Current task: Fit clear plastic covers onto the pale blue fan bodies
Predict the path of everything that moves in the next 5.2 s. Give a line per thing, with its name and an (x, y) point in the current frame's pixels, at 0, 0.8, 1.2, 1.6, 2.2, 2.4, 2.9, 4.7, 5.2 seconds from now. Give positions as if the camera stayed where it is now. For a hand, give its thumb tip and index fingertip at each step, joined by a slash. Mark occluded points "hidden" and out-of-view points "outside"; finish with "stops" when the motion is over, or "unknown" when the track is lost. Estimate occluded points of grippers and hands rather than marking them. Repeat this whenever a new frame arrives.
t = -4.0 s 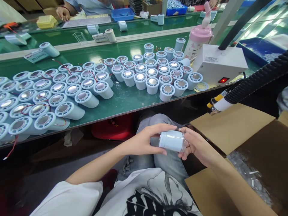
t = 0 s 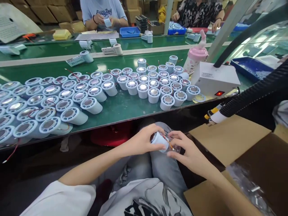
pale blue fan body: (160, 142) (167, 143) (169, 146) (169, 147) (171, 148) (170, 148) (170, 146) (142, 59) (142, 59)
pale blue fan body: (91, 105) (91, 105) (91, 105) (91, 105) (91, 105) (91, 105) (91, 105) (91, 105) (109, 114)
clear plastic cover: (172, 143) (173, 144) (175, 146) (175, 148) (176, 148) (176, 149) (175, 147) (143, 61) (143, 61)
left hand: (167, 149)/(167, 137) (168, 156)/(171, 131) (165, 165)/(174, 132) (164, 166)/(175, 135) (165, 166)/(176, 136) (167, 166)/(176, 137) (169, 159)/(174, 133) (101, 78)/(92, 82) (116, 114)/(105, 111)
right hand: (169, 150)/(170, 152) (175, 156)/(173, 142) (178, 156)/(176, 140) (180, 148)/(177, 140) (181, 137)/(178, 149) (178, 136)/(173, 154) (177, 158)/(174, 141) unknown

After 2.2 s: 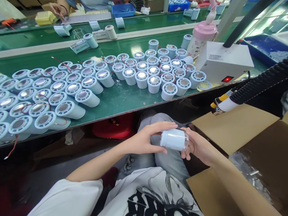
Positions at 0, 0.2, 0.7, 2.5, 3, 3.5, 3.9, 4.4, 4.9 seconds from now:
pale blue fan body: (173, 140) (173, 140) (173, 138) (138, 37) stops
pale blue fan body: (87, 98) (87, 98) (87, 98) (87, 98) (106, 107) (150, 127) (160, 136) (168, 135) (171, 134)
clear plastic cover: (180, 140) (179, 141) (178, 139) (139, 41) stops
left hand: (167, 157)/(179, 127) (169, 158)/(179, 128) (172, 152)/(176, 124) (92, 65)/(82, 71) (113, 106)/(101, 103) (152, 112)/(156, 121) (168, 132)/(170, 133) (171, 149)/(176, 127) (172, 147)/(174, 122)
right hand: (185, 128)/(180, 140) (181, 127)/(175, 145) (179, 149)/(176, 132) unknown

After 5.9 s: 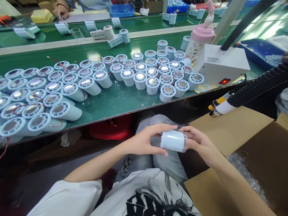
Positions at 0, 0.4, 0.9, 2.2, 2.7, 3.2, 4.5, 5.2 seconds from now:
pale blue fan body: (173, 141) (174, 142) (183, 132) hidden hidden (168, 120) (176, 137) (179, 144)
clear plastic cover: (179, 142) (181, 143) (189, 138) hidden hidden hidden hidden hidden
clear plastic cover: hidden hidden hidden hidden hidden (245, 155) (183, 139) (186, 146)
left hand: (169, 158)/(179, 128) (169, 158)/(181, 129) (179, 141)/(186, 116) unknown
right hand: (183, 140)/(179, 132) (184, 130)/(179, 138) (192, 126)/(182, 131) outside unknown

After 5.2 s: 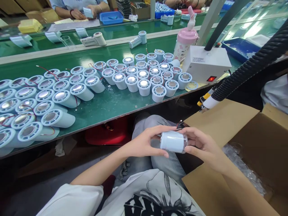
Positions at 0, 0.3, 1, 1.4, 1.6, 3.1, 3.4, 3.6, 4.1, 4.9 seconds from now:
pale blue fan body: (172, 142) (174, 143) (174, 143) (173, 139) (173, 140) (118, 51) stops
pale blue fan body: (81, 92) (81, 92) (81, 92) (81, 92) (81, 92) (81, 92) (81, 99) (81, 103) (121, 118) (156, 136)
clear plastic cover: (179, 143) (180, 143) (181, 144) (179, 140) (179, 141) (119, 54) stops
clear plastic cover: hidden hidden hidden hidden hidden hidden hidden hidden (170, 139) (170, 129)
left hand: (170, 159)/(178, 129) (170, 160)/(179, 130) (170, 159)/(180, 131) (172, 152)/(174, 127) (173, 152)/(175, 127) (93, 59)/(91, 68) (86, 97)/(76, 97) (92, 108)/(86, 101) (124, 112)/(127, 113) (163, 131)/(165, 132)
right hand: (182, 147)/(179, 134) (184, 140)/(179, 134) (181, 129)/(175, 146) (183, 139)/(179, 134) (181, 151)/(177, 140) unknown

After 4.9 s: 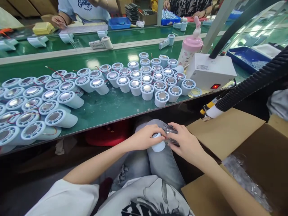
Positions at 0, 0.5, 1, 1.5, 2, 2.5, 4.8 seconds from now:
pale blue fan body: (158, 143) (163, 140) (166, 139) (169, 145) (169, 145) (169, 146) (182, 128)
clear plastic cover: (171, 136) (173, 141) (173, 141) (176, 146) (176, 147) (176, 148) hidden
left hand: (165, 137)/(167, 139) (166, 153)/(170, 134) (167, 151)/(170, 130) (167, 162)/(175, 132) (167, 163)/(176, 132) (166, 164)/(177, 134) (173, 122)/(173, 127)
right hand: (172, 142)/(166, 139) (175, 136)/(177, 146) (174, 150)/(170, 137) (178, 156)/(176, 140) (177, 157)/(177, 141) (180, 149)/(177, 138) (243, 143)/(243, 144)

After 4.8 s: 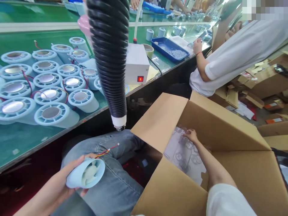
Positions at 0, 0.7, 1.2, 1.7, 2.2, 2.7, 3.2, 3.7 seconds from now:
pale blue fan body: (86, 173) (82, 210) (86, 200) (88, 201) outside outside outside (92, 215)
clear plastic cover: (185, 137) (109, 181) (86, 210) (86, 212) outside outside outside outside
left hand: (93, 154)/(100, 158) outside/(87, 209) outside/(85, 191) outside/(82, 186) outside/(63, 211) outside/(58, 215) outside outside
right hand: (184, 126)/(185, 126) (111, 190)/(96, 184) (77, 215)/outside outside/(75, 206) outside/(70, 215) outside/(85, 200) outside/(92, 202) (100, 183)/outside

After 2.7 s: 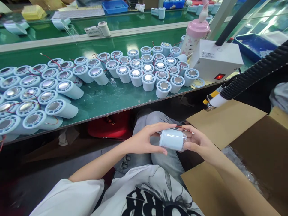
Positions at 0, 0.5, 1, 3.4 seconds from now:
pale blue fan body: (172, 140) (173, 141) (173, 142) (130, 42)
left hand: (169, 159)/(178, 126) (168, 161)/(179, 128) (169, 158)/(181, 133) (109, 36)/(105, 32)
right hand: (182, 143)/(178, 130) (184, 133)/(176, 136) (180, 129)/(176, 151) unknown

